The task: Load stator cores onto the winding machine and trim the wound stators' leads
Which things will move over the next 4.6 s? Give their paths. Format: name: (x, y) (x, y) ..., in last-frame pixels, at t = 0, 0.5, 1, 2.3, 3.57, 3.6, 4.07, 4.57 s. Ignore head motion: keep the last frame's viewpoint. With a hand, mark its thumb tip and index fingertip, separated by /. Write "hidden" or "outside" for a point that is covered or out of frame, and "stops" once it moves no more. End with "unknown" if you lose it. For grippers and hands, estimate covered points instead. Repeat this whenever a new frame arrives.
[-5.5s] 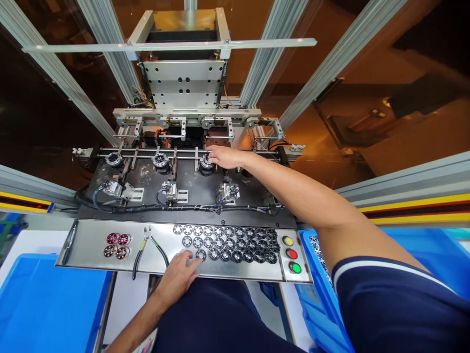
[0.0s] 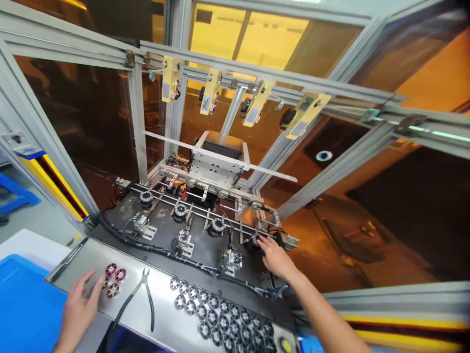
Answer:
left hand: (102, 279)/(95, 271) (96, 272)/(93, 266) (97, 263)/(95, 259) (101, 272)/(100, 266) (108, 251)/(109, 249) (108, 251)/(109, 248) (114, 255)/(114, 247) (115, 255)/(114, 249)
right hand: (267, 259)/(250, 242) (277, 259)/(262, 237) (260, 245)/(246, 228) (192, 219)/(180, 212) outside outside outside/(286, 345) outside/(285, 345)

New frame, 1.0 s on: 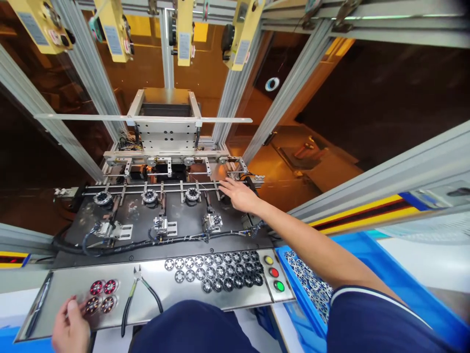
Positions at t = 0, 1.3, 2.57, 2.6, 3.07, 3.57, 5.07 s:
left hand: (77, 301)/(75, 296) (85, 307)/(85, 299) (84, 283)/(86, 278) (84, 283)/(86, 278) (93, 283)/(91, 274) (94, 283)/(93, 275) (92, 293)/(94, 286)
right hand: (233, 198)/(218, 189) (164, 205)/(150, 203) (271, 291)/(277, 278) (271, 289)/(276, 277) (268, 273)/(272, 261) (267, 273)/(271, 262) (267, 283)/(273, 271)

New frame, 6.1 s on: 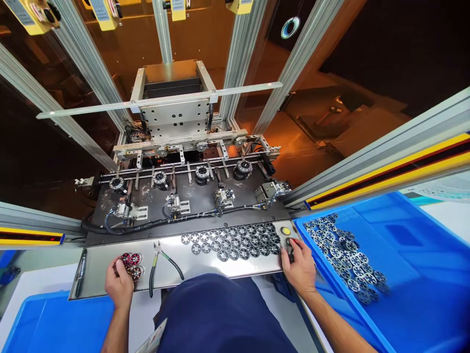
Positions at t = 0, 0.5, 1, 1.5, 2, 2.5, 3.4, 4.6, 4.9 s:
right hand: (282, 248)/(287, 239) (282, 248)/(287, 237) (282, 250)/(288, 240) (282, 252)/(289, 241) (282, 251)/(289, 241) (283, 252)/(289, 241) (283, 252)/(290, 241) (286, 263)/(290, 247) (290, 260)/(292, 245)

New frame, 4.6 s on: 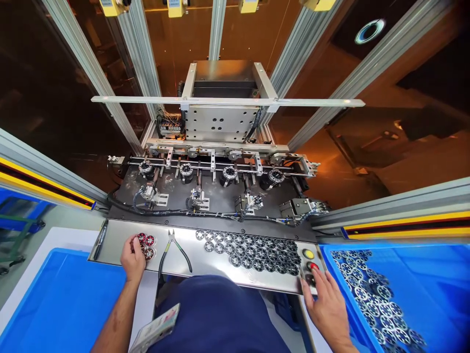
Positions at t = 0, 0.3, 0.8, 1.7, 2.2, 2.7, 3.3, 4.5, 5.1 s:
left hand: (136, 240)/(137, 236) (136, 240)/(137, 236) (135, 240)/(136, 236) (110, 262)/(112, 256) (97, 250)/(99, 243) (146, 182)/(146, 172) (147, 186)/(148, 171) (188, 186)/(188, 171) (185, 186)/(188, 170)
right hand: (302, 283)/(309, 267) (307, 281)/(312, 267) (308, 281)/(311, 267) (169, 183)/(166, 178) (150, 177)/(153, 176) (150, 166)/(154, 166) (147, 168)/(150, 166) (187, 160)/(190, 159) (185, 162)/(190, 165)

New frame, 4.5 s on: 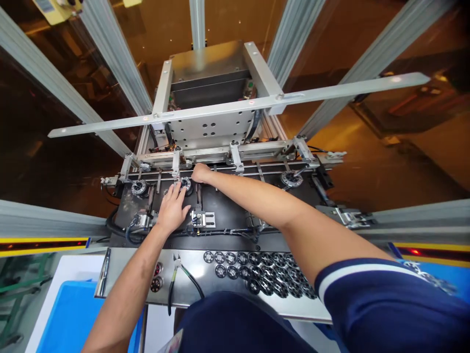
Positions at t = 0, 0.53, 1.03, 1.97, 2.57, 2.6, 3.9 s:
left hand: (188, 205)/(186, 188) (185, 206)/(186, 186) (200, 193)/(195, 179) (240, 200)/(238, 180) (257, 193)/(254, 176) (264, 190)/(260, 174) (283, 195)/(302, 173)
right hand: (184, 173)/(188, 170) (182, 178)/(187, 179) (250, 174)/(255, 179) (233, 164)/(237, 165) (274, 177)/(279, 176) (285, 176)/(288, 175) (304, 162)/(309, 162)

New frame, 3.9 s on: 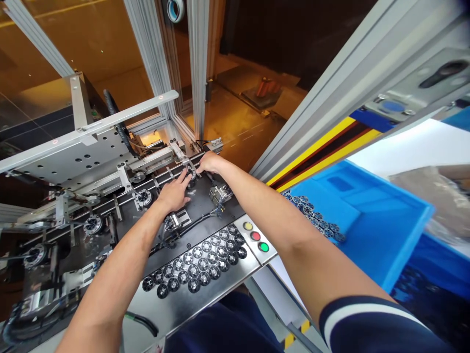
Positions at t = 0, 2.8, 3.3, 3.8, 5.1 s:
right hand: (193, 166)/(198, 164) (257, 269)/(265, 248) (250, 270)/(266, 261) (259, 277)/(266, 264) outside

